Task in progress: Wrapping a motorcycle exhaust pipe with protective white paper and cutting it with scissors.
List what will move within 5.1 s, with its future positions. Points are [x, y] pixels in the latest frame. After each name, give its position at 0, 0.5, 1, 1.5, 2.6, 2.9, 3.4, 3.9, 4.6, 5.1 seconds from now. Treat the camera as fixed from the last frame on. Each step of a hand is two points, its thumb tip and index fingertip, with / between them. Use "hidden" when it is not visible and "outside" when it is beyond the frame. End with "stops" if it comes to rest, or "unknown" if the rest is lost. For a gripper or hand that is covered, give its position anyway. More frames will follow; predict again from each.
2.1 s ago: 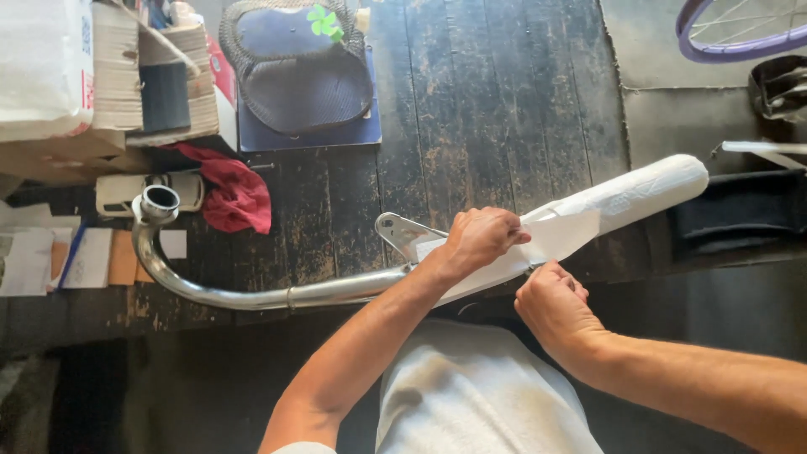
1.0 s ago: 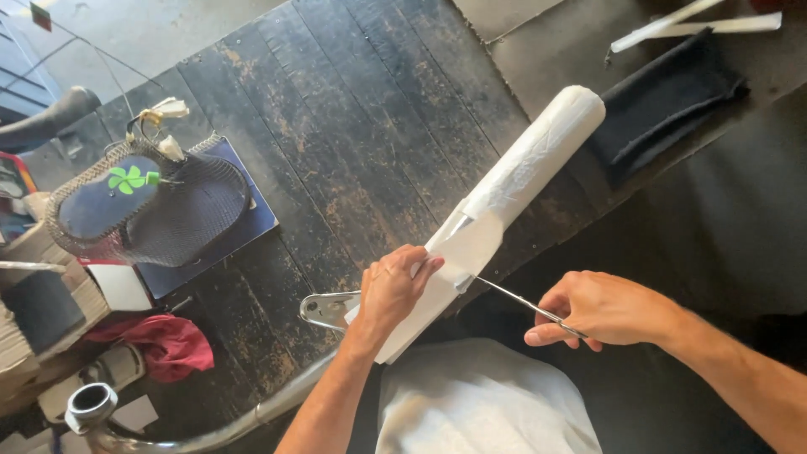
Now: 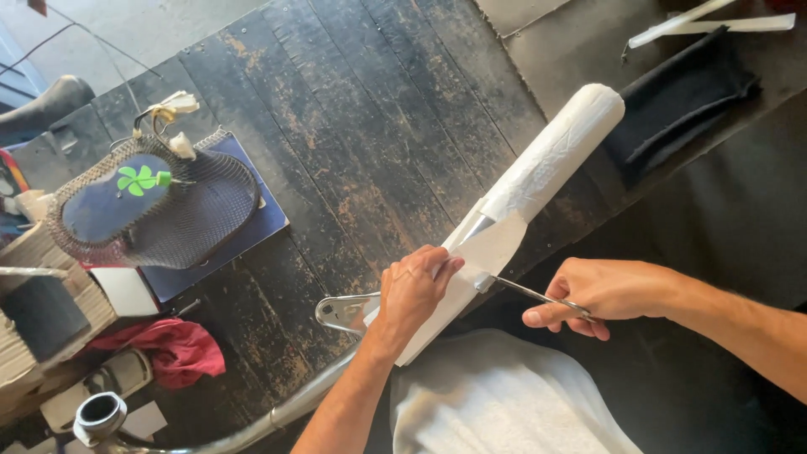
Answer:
metal scissors: [542, 298] [549, 301] [565, 317] [495, 149] [512, 263] [502, 279] [494, 280] [496, 274] [514, 132] [450, 129]
white textured wrapping sheet: [459, 277] [457, 280] [463, 278] [468, 276] [462, 288] [462, 294] [462, 296] [462, 292] [459, 283] [453, 276]
chrome motorcycle exhaust pipe: [372, 340] [373, 341] [385, 343] [401, 345] [411, 349] [406, 357] [404, 354] [406, 356] [398, 351] [386, 340]
left hand: [459, 258]/[437, 276] [456, 257]/[438, 273] [457, 256]/[435, 274] [465, 254]/[450, 256] [461, 254]/[453, 253] [461, 257]/[453, 257] [461, 259]/[458, 260] [460, 258]/[457, 259] [458, 254]/[447, 260] [453, 247]/[445, 253]
right hand: [524, 317]/[562, 332] [537, 330]/[585, 331] [571, 357]/[578, 349] [508, 182]/[517, 159] [542, 232]/[560, 239] [526, 246]/[549, 254] [524, 250]/[532, 255] [536, 255]/[543, 261] [553, 164]/[559, 136] [489, 128]/[475, 130]

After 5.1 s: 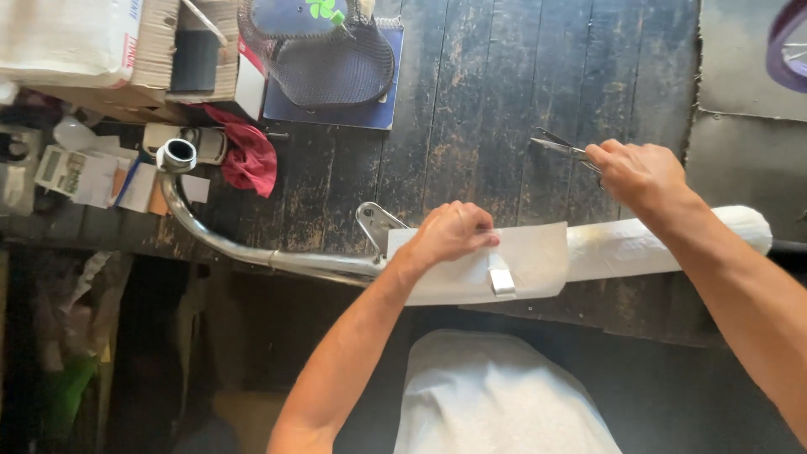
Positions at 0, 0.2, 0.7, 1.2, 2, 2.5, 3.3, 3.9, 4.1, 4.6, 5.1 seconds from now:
left hand: [498, 243]/[487, 244] [495, 241]/[484, 243] [490, 235]/[486, 236] [492, 234]/[483, 236] [514, 234]/[499, 239] [515, 234]/[497, 241] [517, 232]/[506, 238] [447, 249]/[426, 245] [440, 229]/[431, 238] [436, 235]/[429, 243] [429, 240]/[431, 251]
right hand: [612, 175]/[598, 169] [562, 205]/[560, 188] [532, 236]/[534, 234] [534, 237]/[531, 231] [517, 305]/[516, 269] [521, 322]/[516, 295] [543, 242]/[553, 215] [532, 245]/[541, 242] [535, 240]/[538, 235] [533, 241]/[541, 241] [526, 235]/[538, 240]

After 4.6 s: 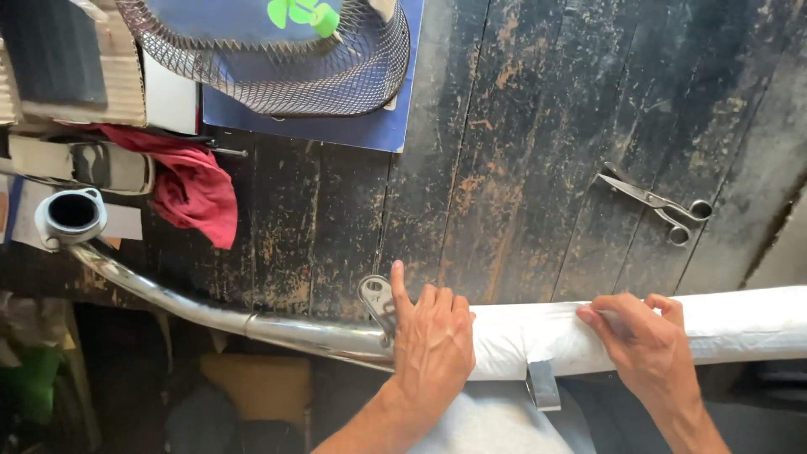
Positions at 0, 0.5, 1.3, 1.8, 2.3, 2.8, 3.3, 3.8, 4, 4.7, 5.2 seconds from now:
white textured wrapping sheet: [511, 340] [510, 339] [509, 350] [509, 338] [515, 359] [510, 350] [509, 366] [521, 393] [527, 405] [518, 380] [520, 388]
chrome motorcycle exhaust pipe: [393, 346] [398, 345] [397, 354] [397, 344] [402, 365] [400, 361] [396, 374] [403, 403] [407, 414] [399, 402] [400, 403]
left hand: [466, 313]/[456, 321] [454, 314]/[455, 322] [503, 361]/[530, 332] [509, 366]/[520, 314] [507, 372]/[525, 319] [509, 381]/[527, 323] [507, 377]/[501, 325] [522, 392]/[518, 356] [550, 429]/[544, 386] [537, 363]/[546, 330] [555, 452]/[550, 429]
right hand: [585, 317]/[594, 316] [578, 310]/[590, 314] [579, 308]/[590, 313] [580, 300]/[586, 300] [584, 357]/[578, 343] [550, 376]/[557, 325] [561, 399]/[564, 313] [592, 383]/[596, 358] [594, 392]/[600, 369] [547, 410]/[556, 415] [564, 419]/[584, 421]

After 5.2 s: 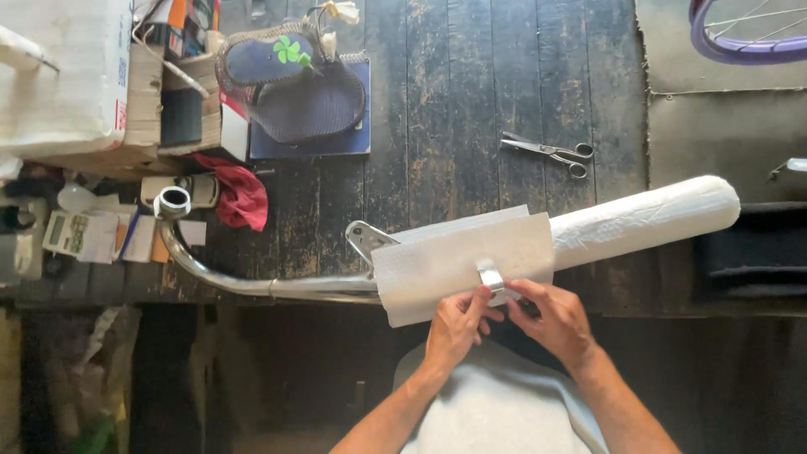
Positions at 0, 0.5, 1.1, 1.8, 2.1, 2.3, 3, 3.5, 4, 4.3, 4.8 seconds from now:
metal scissors: [550, 150] [553, 153] [544, 151] [578, 128] [636, 166] [626, 284] [579, 342] [562, 298] [529, 301] [515, 297] [512, 303]
left hand: [487, 287]/[502, 304] [512, 296]/[512, 298] [491, 297]/[509, 295] [499, 297]/[512, 295] [501, 298]/[510, 301] [501, 299]/[511, 301] [502, 300]/[510, 307] [492, 308]/[496, 323] [496, 310]/[499, 325] [498, 313]/[503, 325] [500, 319]/[502, 329]
right hand: [513, 296]/[519, 282] [559, 187]/[574, 165] [559, 171]/[574, 159] [575, 149]/[579, 157] [637, 183]/[632, 188] [629, 289]/[613, 288] [593, 391]/[564, 357] [622, 294]/[610, 308] [569, 300]/[577, 317] [559, 300]/[562, 315] [558, 302]/[562, 320]

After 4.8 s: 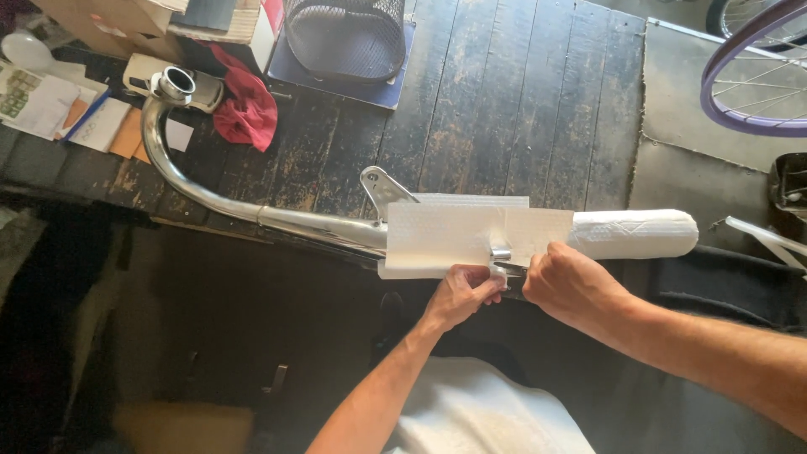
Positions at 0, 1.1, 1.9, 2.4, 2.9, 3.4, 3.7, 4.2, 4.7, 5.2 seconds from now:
metal scissors: [518, 270] [555, 294] [534, 288] [528, 288] [525, 288] [525, 290] [527, 296] [613, 196] [540, 150] [508, 171]
left hand: [504, 282]/[502, 293] [505, 278]/[502, 282] [503, 279]/[506, 284] [504, 282]/[501, 288] [505, 281]/[500, 289] [503, 282]/[498, 293] [499, 280]/[498, 290] [500, 277]/[498, 287] [509, 272]/[509, 276] [509, 269]/[511, 269]
right hand: [561, 275]/[562, 291] [545, 300]/[567, 330] [519, 281]/[539, 314] [512, 278]/[530, 311] [509, 279]/[530, 314] [508, 285]/[528, 317] [514, 301]/[538, 325] [611, 246]/[638, 224] [557, 165]/[548, 145] [534, 165]/[530, 188]

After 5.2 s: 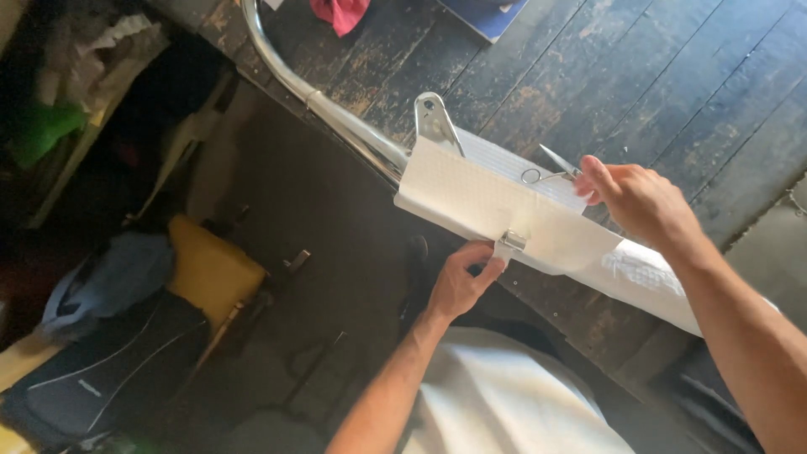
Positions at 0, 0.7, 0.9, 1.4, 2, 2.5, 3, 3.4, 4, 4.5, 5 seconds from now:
white textured wrapping sheet: [498, 207] [488, 206] [490, 202] [493, 204] [508, 195] [507, 185] [502, 174] [494, 189] [491, 187] [495, 181] [499, 178]
chrome motorcycle exhaust pipe: [403, 168] [405, 171] [406, 170] [411, 174] [417, 159] [423, 150] [426, 149] [415, 162] [412, 162] [410, 161] [419, 153]
left hand: [503, 264]/[508, 266] [497, 259]/[504, 272] [498, 257]/[504, 271] [511, 264]/[498, 255] [498, 158]/[492, 133] [506, 157]/[514, 150] [498, 196]/[520, 177] [481, 242]/[515, 181] [487, 232]/[513, 175] [501, 172]/[516, 161] [489, 172]/[503, 164]
right hand: [588, 166]/[577, 194] [531, 183]/[559, 192] [535, 180]/[562, 188] [529, 186]/[543, 196] [535, 180]/[547, 190] [530, 183]/[556, 195] [526, 199]/[536, 177] [533, 227]/[530, 196] [513, 242]/[541, 194] [532, 247]/[529, 195] [528, 245]/[535, 186]

